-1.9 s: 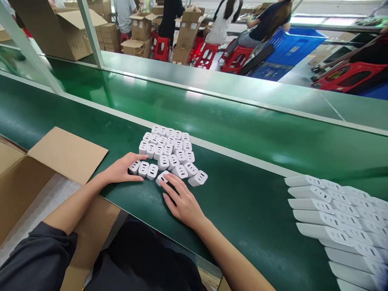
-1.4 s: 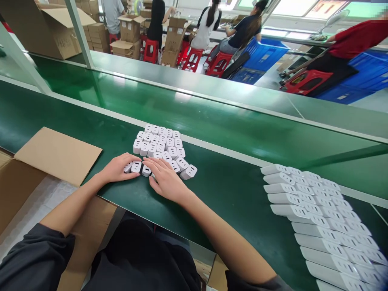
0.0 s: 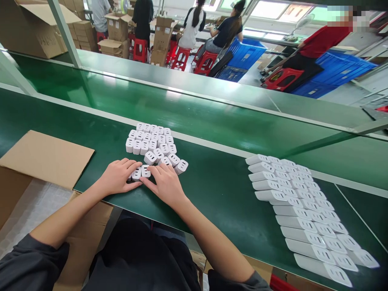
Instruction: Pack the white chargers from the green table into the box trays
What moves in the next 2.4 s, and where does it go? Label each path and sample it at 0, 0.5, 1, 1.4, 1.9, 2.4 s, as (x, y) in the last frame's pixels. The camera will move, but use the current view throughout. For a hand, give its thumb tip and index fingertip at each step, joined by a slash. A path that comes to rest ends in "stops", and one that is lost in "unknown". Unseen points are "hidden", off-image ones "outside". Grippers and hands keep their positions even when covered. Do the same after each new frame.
bunch of four white chargers: (132, 172) (129, 169) (126, 169) (123, 167) stops
bunch of three white chargers: (158, 162) (158, 163) (157, 163) (158, 170) (157, 173) (154, 172)
right hand: (144, 173)/(150, 169) (155, 172)/(155, 170) (157, 159)/(154, 153) (164, 172)/(157, 173) (174, 179)/(170, 169) (170, 176)/(159, 163)

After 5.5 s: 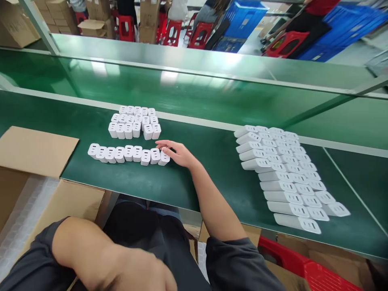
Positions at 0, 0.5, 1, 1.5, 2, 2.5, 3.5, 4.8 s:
bunch of four white chargers: (106, 154) (106, 154) (106, 154) (106, 154) (107, 152) (108, 157) (128, 159) (138, 159)
bunch of three white chargers: (137, 154) (139, 155) (139, 154) (139, 154) (140, 154) (140, 154) (157, 154) (174, 154)
white charger: (164, 158) (166, 156) (168, 155) (168, 155) (186, 140) (196, 143) stops
white charger: (155, 155) (155, 155) (158, 159) (167, 159) (167, 159) (167, 159) (175, 158) (214, 154)
left hand: outside (161, 167)/(156, 146) (162, 165)/(159, 151) (163, 170)/(160, 149) (136, 163)/(135, 139) (122, 160)/(119, 137) (138, 166)/(135, 142) (126, 163)/(124, 144)
right hand: (162, 148)/(155, 144) (167, 151)/(158, 144) (165, 153)/(159, 148) (168, 152)/(162, 145) (181, 145)/(186, 128) (168, 157)/(166, 138) (164, 162)/(160, 149) (207, 152)/(218, 134)

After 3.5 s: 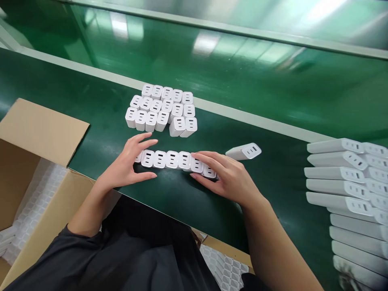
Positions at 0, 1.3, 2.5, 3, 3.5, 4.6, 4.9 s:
bunch of four white chargers: (144, 158) (156, 158) hidden hidden (149, 151) (159, 150) (161, 149)
bunch of three white chargers: (184, 161) (210, 166) (210, 166) (210, 166) (210, 165) (200, 163) (197, 161)
white charger: (209, 170) (277, 177) (354, 213) (362, 234) stops
left hand: (156, 174)/(157, 141) (140, 165)/(141, 139) unknown
right hand: (192, 172)/(190, 155) (267, 173)/(303, 150) (336, 202)/(386, 202) (302, 196)/(357, 184) (198, 184)/(225, 150) (191, 181)/(214, 153) (193, 183)/(220, 154)

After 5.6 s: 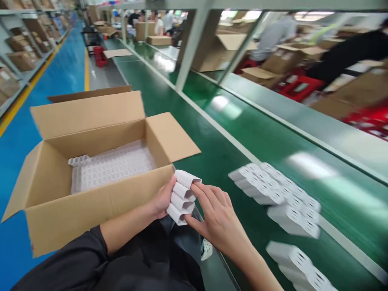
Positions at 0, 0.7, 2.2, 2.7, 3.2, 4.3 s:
bunch of four white chargers: (184, 197) (73, 160) hidden hidden hidden (72, 163)
bunch of three white chargers: (298, 268) (298, 268) (298, 268) (314, 265) (257, 252) (134, 163)
left hand: (176, 173)/(189, 183) (47, 182)/(37, 179) (235, 222)/(247, 201) unknown
right hand: (188, 206)/(186, 183) (97, 169)/(86, 169) outside outside outside (134, 162)/(126, 158)

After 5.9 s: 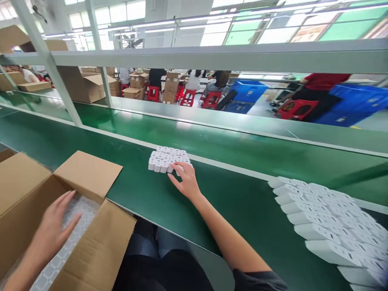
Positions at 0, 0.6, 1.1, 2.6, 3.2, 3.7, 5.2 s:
white charger: hidden hidden hidden (229, 194) (229, 195) (229, 196) (254, 178)
white charger: hidden hidden hidden (217, 195) (216, 195) (215, 196) (245, 172)
right hand: (169, 175)/(168, 165) (179, 171)/(176, 160) (196, 195)/(189, 180) (215, 204)/(209, 183) (219, 209)/(212, 185) (218, 207)/(212, 191) (195, 197)/(195, 179)

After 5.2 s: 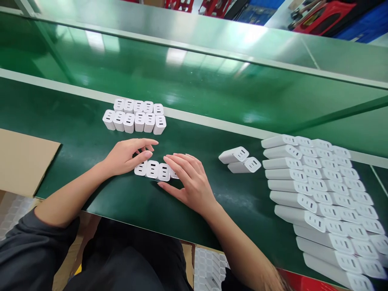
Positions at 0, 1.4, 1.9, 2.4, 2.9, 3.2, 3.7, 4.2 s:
white charger: (175, 171) (248, 175) (240, 174) stops
white charger: (164, 171) (233, 166) (227, 166) stops
white charger: (152, 169) (152, 169) (159, 177) (153, 176) (153, 174) (139, 160) (129, 159) (92, 134)
white charger: (141, 168) (139, 165) (143, 167) (142, 170) (142, 171) (128, 158) (121, 156) hidden
cluster of white chargers: (135, 116) (135, 116) (135, 116) (135, 116) (135, 116) (135, 116) (134, 117) (140, 123)
left hand: (152, 151)/(157, 145) (151, 183)/(160, 153) (146, 181)/(163, 153) (146, 184)/(165, 156) (149, 181)/(162, 158) (137, 171)/(145, 155) (126, 171)/(136, 157) (98, 143)/(99, 129)
right hand: (161, 181)/(161, 159) (222, 182)/(228, 163) (169, 180)/(156, 172) (160, 183)/(155, 169) (167, 170)/(164, 162) (168, 155)/(170, 138) (128, 133)/(119, 116) (136, 141)/(124, 124)

